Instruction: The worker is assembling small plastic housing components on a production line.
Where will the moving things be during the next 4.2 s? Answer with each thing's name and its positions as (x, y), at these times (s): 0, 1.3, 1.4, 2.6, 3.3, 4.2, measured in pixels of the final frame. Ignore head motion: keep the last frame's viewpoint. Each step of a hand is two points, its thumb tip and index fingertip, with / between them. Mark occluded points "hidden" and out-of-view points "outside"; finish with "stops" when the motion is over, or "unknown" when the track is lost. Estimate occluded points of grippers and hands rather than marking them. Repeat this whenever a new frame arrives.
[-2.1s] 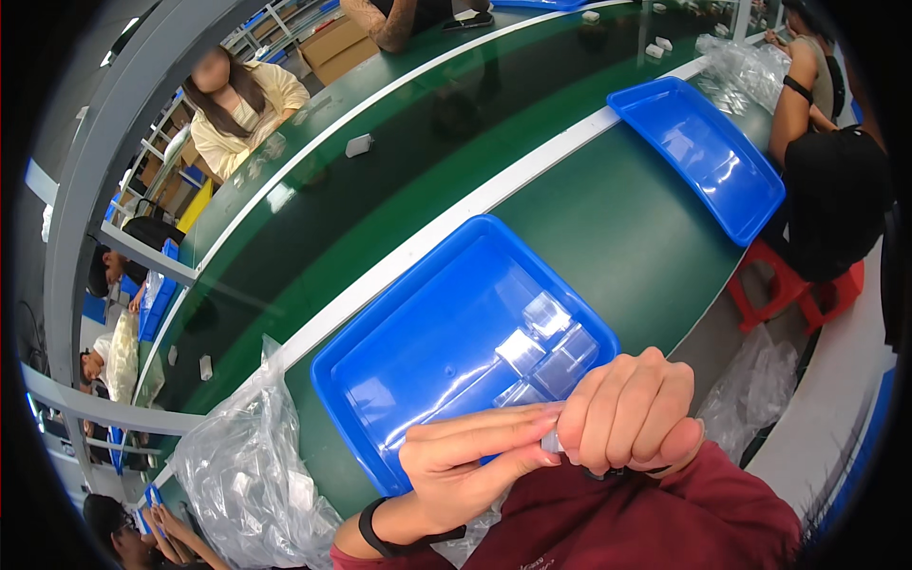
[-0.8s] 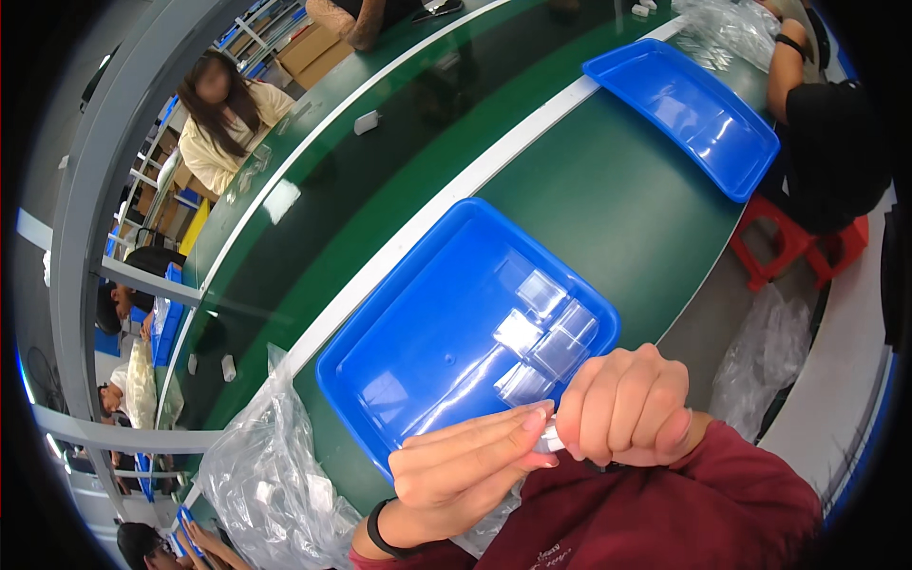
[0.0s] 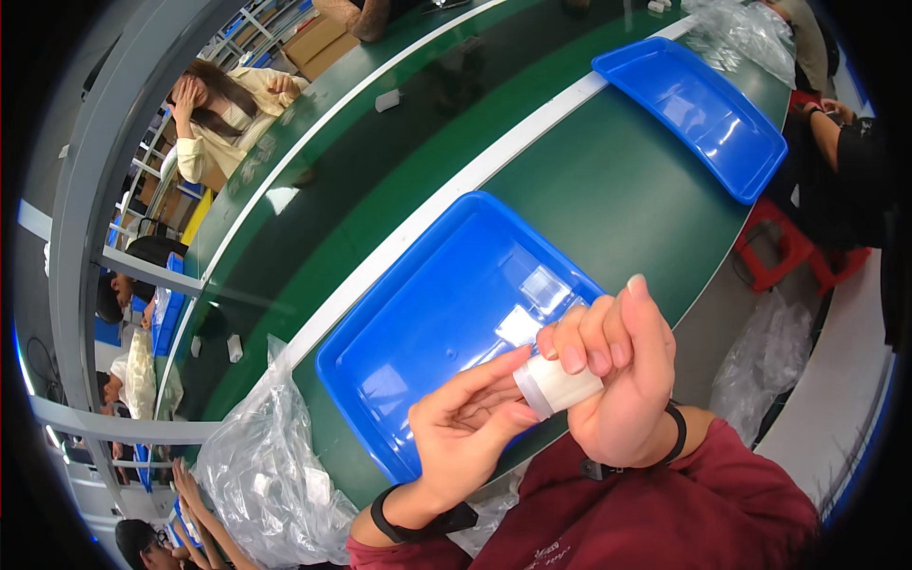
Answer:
white plastic housing block: (557, 383) (586, 422) (584, 421) (577, 433) (564, 450) (550, 425)
clear plastic sleeve: (566, 380) (592, 415) (589, 414) (584, 425) (571, 441) (551, 420)
left hand: (542, 419)/(512, 348) (525, 447)/(529, 431) (522, 449)/(528, 431) (545, 433)/(524, 421) (525, 446)/(526, 454) (561, 467)/(510, 427)
right hand: (641, 285)/(624, 357) (640, 304)/(623, 356) (641, 305)/(624, 356) (679, 307)/(655, 365) (675, 320)/(652, 379) (549, 315)/(551, 377)

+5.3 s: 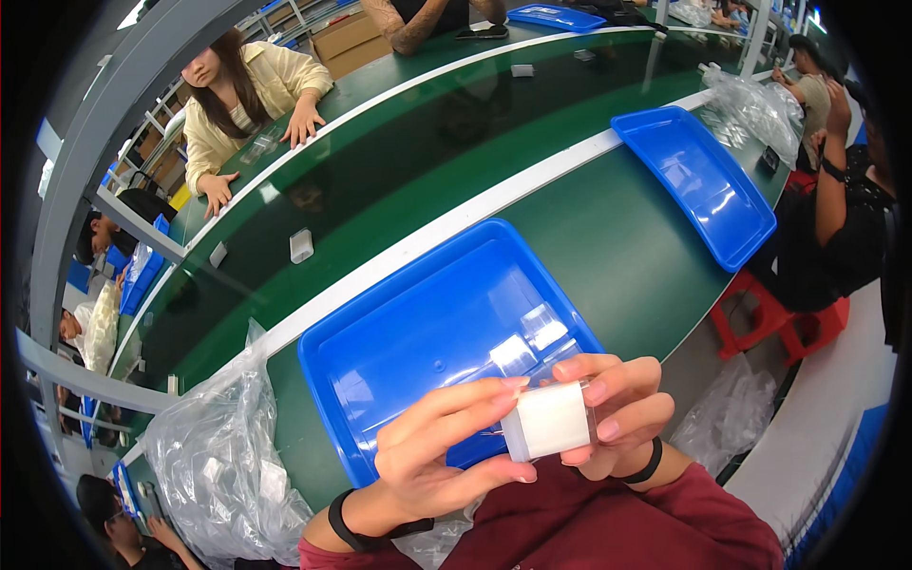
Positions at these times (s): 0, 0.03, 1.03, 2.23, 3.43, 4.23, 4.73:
white plastic housing block: (546, 420) (545, 421) (467, 348) hidden hidden hidden hidden
clear plastic sleeve: (561, 418) (560, 418) (528, 339) (585, 376) (497, 315) (496, 295) (484, 298)
left hand: (533, 470)/(511, 395) (532, 472)/(510, 394) (445, 346)/(443, 323) (113, 99)/(88, 94) (487, 379)/(496, 354) (441, 376)/(412, 309) (430, 368)/(392, 309)
right hand: (553, 458)/(602, 427) (554, 459)/(602, 427) (541, 364)/(537, 333) (581, 383)/(583, 375) (492, 319)/(473, 314) (504, 338)/(465, 283) (478, 336)/(458, 279)

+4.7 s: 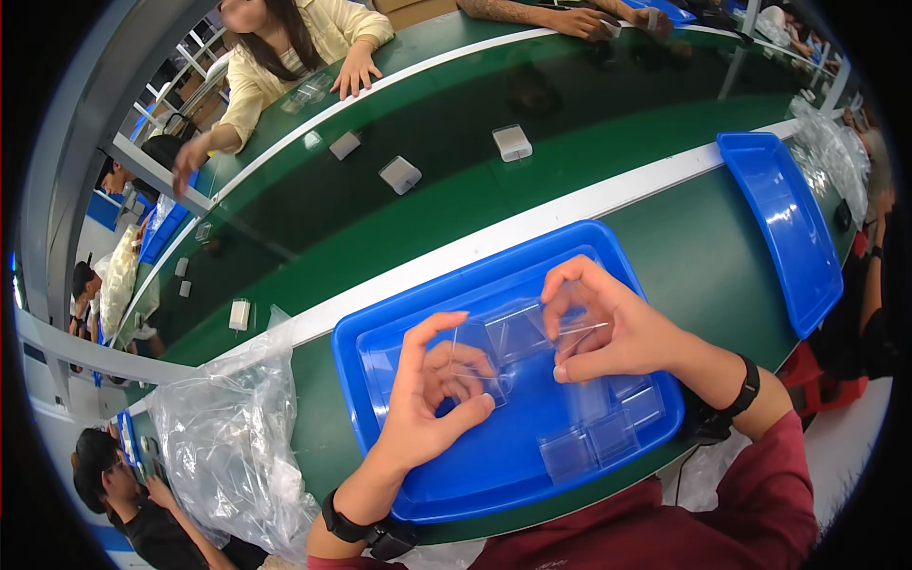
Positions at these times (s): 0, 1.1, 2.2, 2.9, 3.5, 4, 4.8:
clear plastic sleeve: (577, 331) (550, 364) (597, 361) (599, 355) (558, 349) (562, 371) (580, 347)
clear plastic sleeve: (473, 362) (449, 377) (491, 395) (479, 404) (477, 396) (489, 404) (476, 392)
left hand: (496, 401)/(462, 323) (479, 397)/(443, 330) (520, 405)/(493, 367) (505, 409)/(474, 374) (494, 404)/(465, 370) (514, 420)/(489, 380) (465, 382)/(491, 350)
right hand: (562, 375)/(549, 300) (547, 398)/(529, 340) (576, 388)/(576, 341) (585, 379)/(585, 336) (570, 381)/(551, 334) (566, 401)/(543, 355) (580, 346)/(554, 314)

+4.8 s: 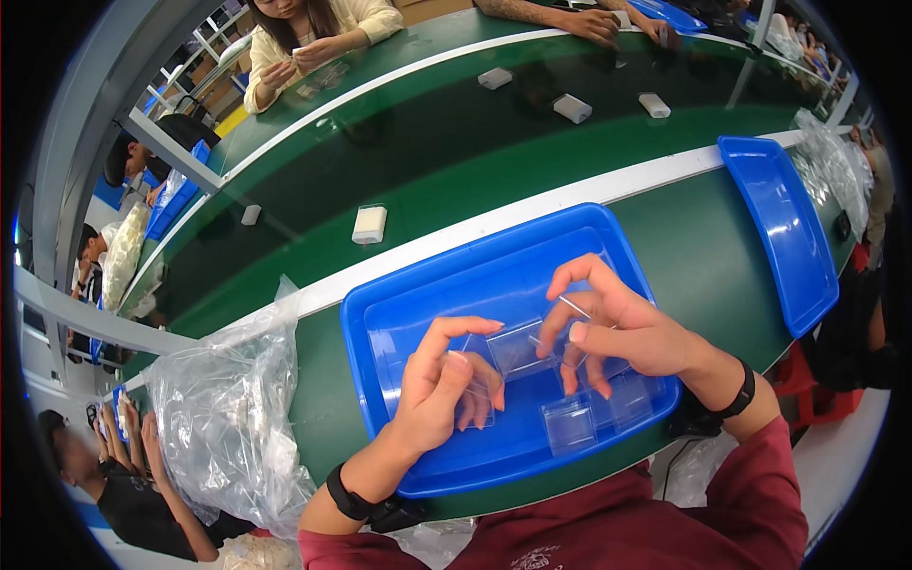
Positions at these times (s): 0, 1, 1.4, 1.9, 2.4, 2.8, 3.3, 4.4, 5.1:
clear plastic sleeve: (573, 322) (570, 341) (570, 320) (565, 341) (554, 343) (580, 344) (585, 348) (576, 336) (561, 333)
clear plastic sleeve: (472, 362) (477, 366) (473, 364) (474, 379) (456, 375) (477, 377) (487, 373) (484, 372) (457, 360)
left hand: (462, 349)/(488, 324) (500, 376)/(478, 336) (491, 374)/(474, 326) (477, 399)/(470, 346) (474, 384)/(472, 342) (493, 364)/(472, 302) (499, 364)/(506, 317) (494, 375)/(510, 337) (472, 364)/(463, 332)
right hand: (573, 320)/(549, 291) (559, 368)/(550, 316) (552, 351)/(541, 309) (555, 362)/(538, 331) (546, 355)/(537, 326) (581, 319)/(575, 292) (579, 330)/(567, 299) (564, 349)/(551, 325) (563, 349)/(545, 316)

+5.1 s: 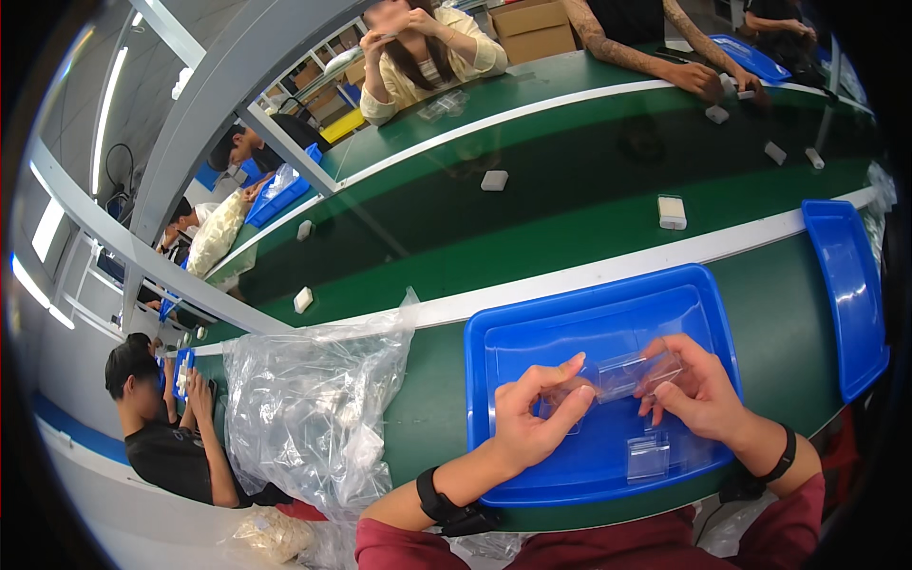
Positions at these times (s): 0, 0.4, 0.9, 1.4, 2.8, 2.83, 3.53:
clear plastic sleeve: (657, 372) (662, 366) (663, 365) (659, 360) hidden hidden (632, 354)
clear plastic sleeve: (570, 383) (571, 363) (575, 360) (589, 367) hidden hidden hidden
left hand: (579, 390)/(578, 360) (577, 377)/(575, 340) (580, 373)/(579, 337) (567, 361)/(560, 318) (750, 367)/(794, 306) (745, 356)/(774, 298) (212, 74)/(201, 85)
right hand: (657, 386)/(645, 355) (659, 381)/(649, 350) (658, 380)/(649, 353) (650, 377)/(645, 348) (627, 390)/(629, 365) (624, 390)/(625, 364) (627, 382)/(621, 355)

